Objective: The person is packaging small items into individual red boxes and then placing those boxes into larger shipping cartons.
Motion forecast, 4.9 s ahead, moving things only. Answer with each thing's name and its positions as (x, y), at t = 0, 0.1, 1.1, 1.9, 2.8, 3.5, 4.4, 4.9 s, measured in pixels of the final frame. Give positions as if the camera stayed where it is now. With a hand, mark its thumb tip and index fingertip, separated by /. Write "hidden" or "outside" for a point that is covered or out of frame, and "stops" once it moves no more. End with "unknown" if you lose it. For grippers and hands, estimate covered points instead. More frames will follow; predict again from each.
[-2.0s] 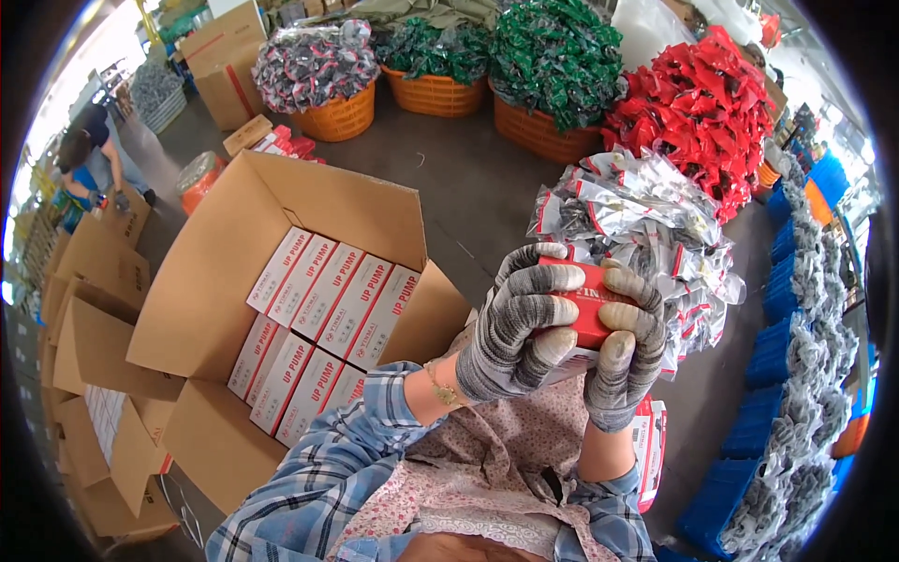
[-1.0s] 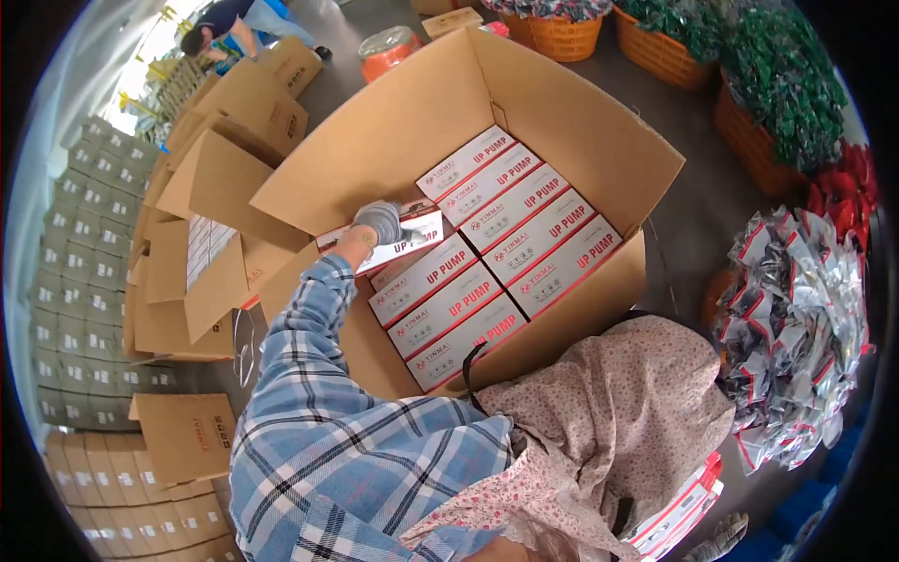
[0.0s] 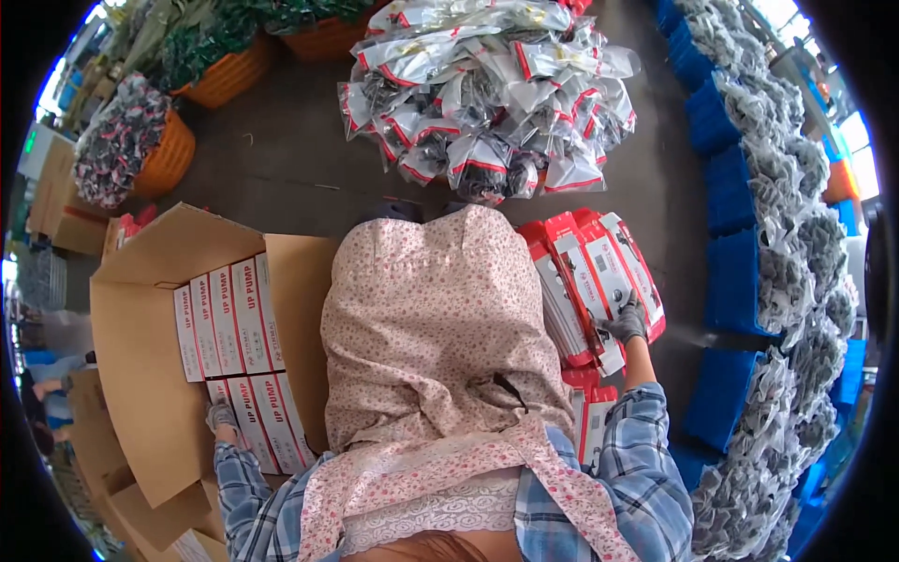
red and white pump box: (221, 402) (218, 406) (217, 424) stops
red and white pump box: (596, 288) (585, 283) (411, 255) (471, 324) (431, 326) (426, 374) (429, 359) (323, 312)
left hand: (209, 395)/(222, 394) (213, 388)/(215, 392) (399, 268)/(381, 220) (507, 332)/(395, 206) (392, 268)/(382, 199) (415, 315)/(374, 270) (446, 329)/(390, 274) (232, 204)/(295, 174)
right hand: (597, 321)/(632, 292) (591, 317)/(626, 282) (469, 264)/(487, 210) (449, 277)/(477, 268) (418, 286)/(428, 217) (455, 326)/(441, 260) (463, 310)/(448, 290) (373, 293)/(325, 282)

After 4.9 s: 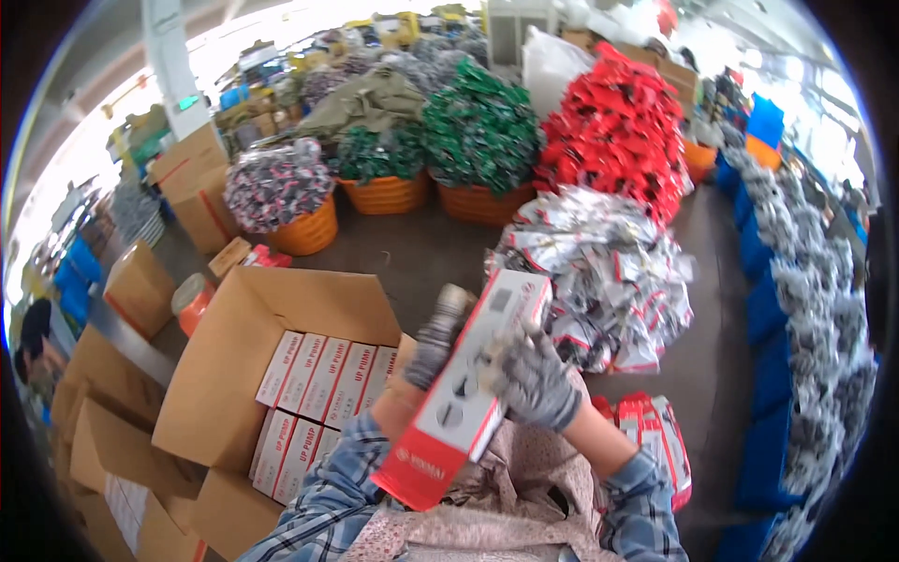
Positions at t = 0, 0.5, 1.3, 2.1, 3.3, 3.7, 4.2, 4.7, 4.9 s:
red and white pump box: (464, 386) (443, 332) (470, 286) (554, 347) (494, 332) (487, 354) (479, 336) (481, 329) (466, 333)
pump in clear plastic bag: hidden (598, 277) (687, 319) hidden hidden hidden hidden hidden hidden
left hand: (450, 298)/(484, 301) (415, 340)/(390, 298) (482, 333)/(443, 272) (595, 376)/(576, 312) (508, 362)/(487, 319) (492, 385)/(481, 337) (482, 356)/(459, 321) (501, 381)/(458, 322) (465, 390)/(423, 334)
right hand: (501, 386)/(486, 363) (588, 293)/(599, 269) (675, 298)/(675, 292) (607, 355)/(605, 343) (508, 362)/(512, 309) (514, 381)/(500, 345) (493, 360)/(503, 330) (499, 356)/(497, 336) (518, 361)/(529, 307)

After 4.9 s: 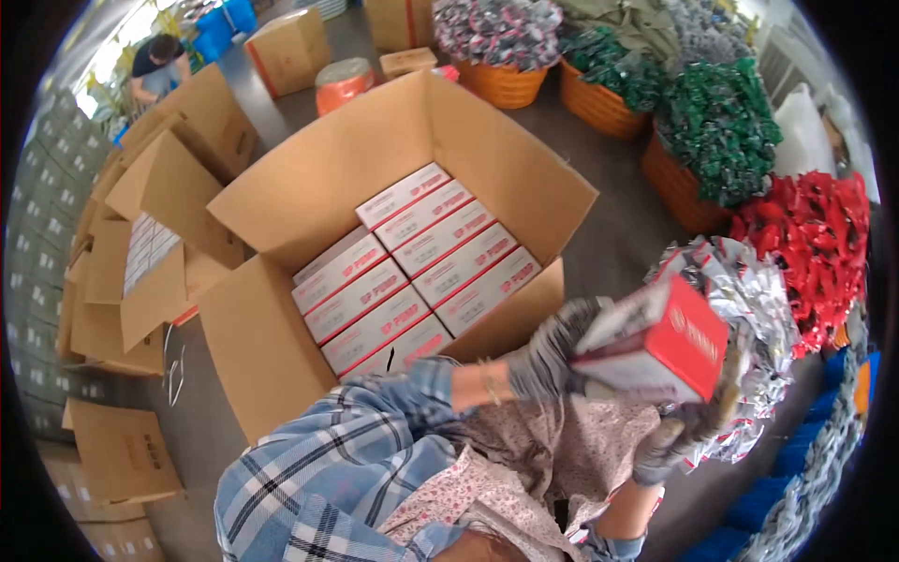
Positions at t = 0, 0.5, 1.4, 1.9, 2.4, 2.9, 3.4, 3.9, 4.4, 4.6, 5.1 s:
red and white pump box: (649, 344) (322, 248) (324, 261) (335, 252) (320, 242) (318, 241) (317, 249) (318, 249) (318, 258) stops
red and white pump box: hidden hidden hidden hidden (594, 534) (596, 528) (596, 535) (600, 533) (600, 519) (598, 517) (595, 513)
left hand: (592, 387)/(599, 298) (324, 254)/(297, 223) (325, 271)/(297, 258) (326, 243)/(310, 239) (308, 233)/(300, 251) (305, 234)/(292, 239) (319, 266)/(309, 246) (314, 262)/(317, 241) (312, 262)/(313, 249) (356, 251)/(355, 240) (525, 302)/(532, 280)
right hand: (679, 426)/(720, 380) (697, 490)/(701, 484) (666, 536)/(666, 536) (639, 540)/(638, 540) (590, 559)/outside (584, 540)/(602, 557) (585, 551)/(595, 561) (594, 539)/(594, 548) (567, 530)/(610, 540) (570, 530)/(613, 543) (577, 529)/(604, 543)

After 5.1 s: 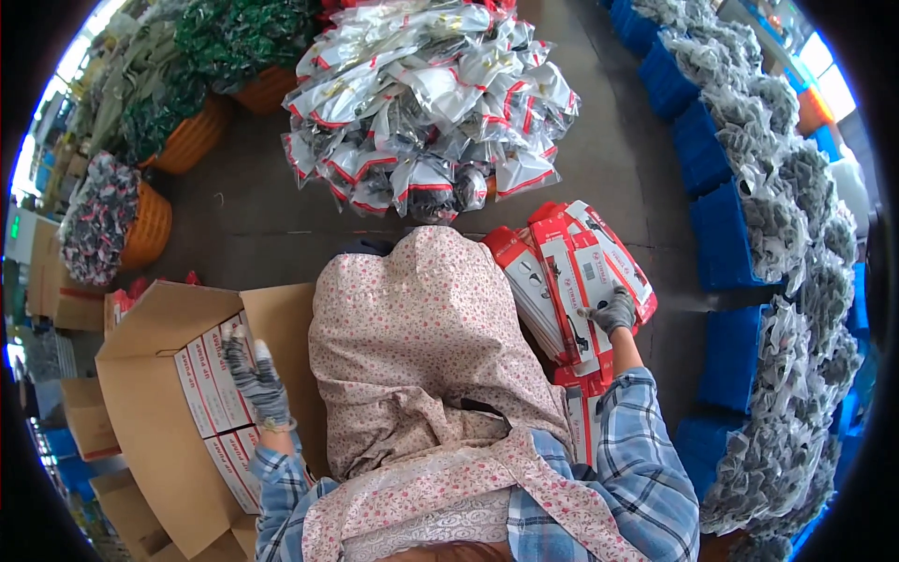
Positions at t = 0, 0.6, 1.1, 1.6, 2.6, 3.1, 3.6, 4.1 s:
red and white pump box: (579, 285) (434, 249) (420, 300) (414, 304) (403, 384) (411, 375) (400, 357) (235, 292)
left hand: (255, 346)/(240, 330) (337, 306)/(327, 249) (389, 326)/(371, 282) (417, 338)/(338, 264) (369, 352)/(321, 318) (355, 321)/(334, 292) (369, 335)/(315, 293) (154, 394)/(120, 335)
right hand: (585, 315)/(619, 286) (496, 270)/(499, 237) (407, 257)/(411, 218) (341, 313)/(360, 291) (379, 325)/(375, 292) (387, 291)/(382, 281) (391, 304)/(387, 274) (269, 326)/(235, 262)

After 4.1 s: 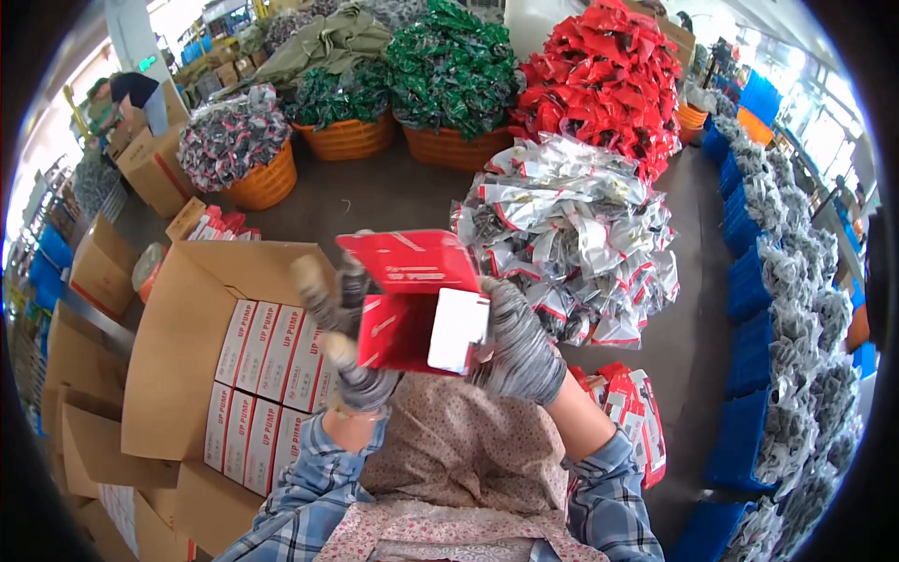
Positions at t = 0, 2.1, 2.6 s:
red and white pump box: (421, 316) (487, 291) (474, 287)
pump in clear plastic bag: hidden (588, 287) (570, 286)
left hand: (331, 351)/(317, 281) (530, 358)/(464, 271) (513, 350)/(458, 265)
right hand: (445, 357)/(450, 299) (529, 251)/(529, 237) (435, 244)/(412, 255)

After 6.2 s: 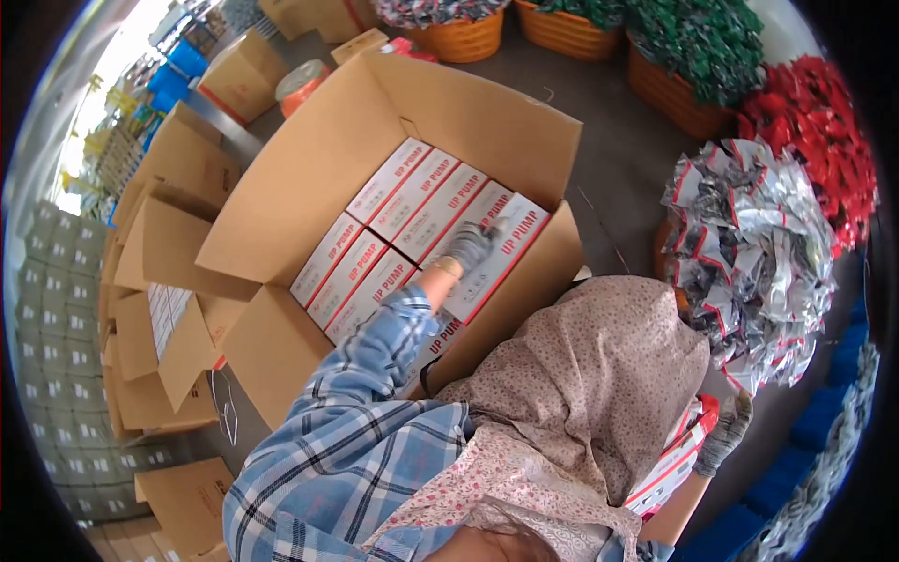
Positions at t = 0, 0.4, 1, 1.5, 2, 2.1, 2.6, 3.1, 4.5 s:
red and white pump box: (497, 256) (467, 221) (476, 208) (522, 244) stops
red and white pump box: (670, 486) (670, 486) (669, 495) (760, 465) (716, 450) (719, 451) (739, 489) (705, 479) (715, 491)
left hand: (497, 236)/(484, 235) (440, 253)/(439, 246) (458, 210)/(457, 200) (718, 358)/(730, 314) (691, 435)/(717, 371) (682, 440)/(700, 373) (690, 488)/(754, 402) (714, 448)/(749, 381) (721, 435)/(743, 393)
right hand: (734, 418)/(743, 406) (658, 516)/(661, 521) (631, 512)/(637, 520) (703, 485)/(709, 472) (744, 397)/(760, 401) (750, 398)/(756, 410) (733, 433)/(760, 424) (737, 411)/(763, 387) (758, 442)/(761, 406)

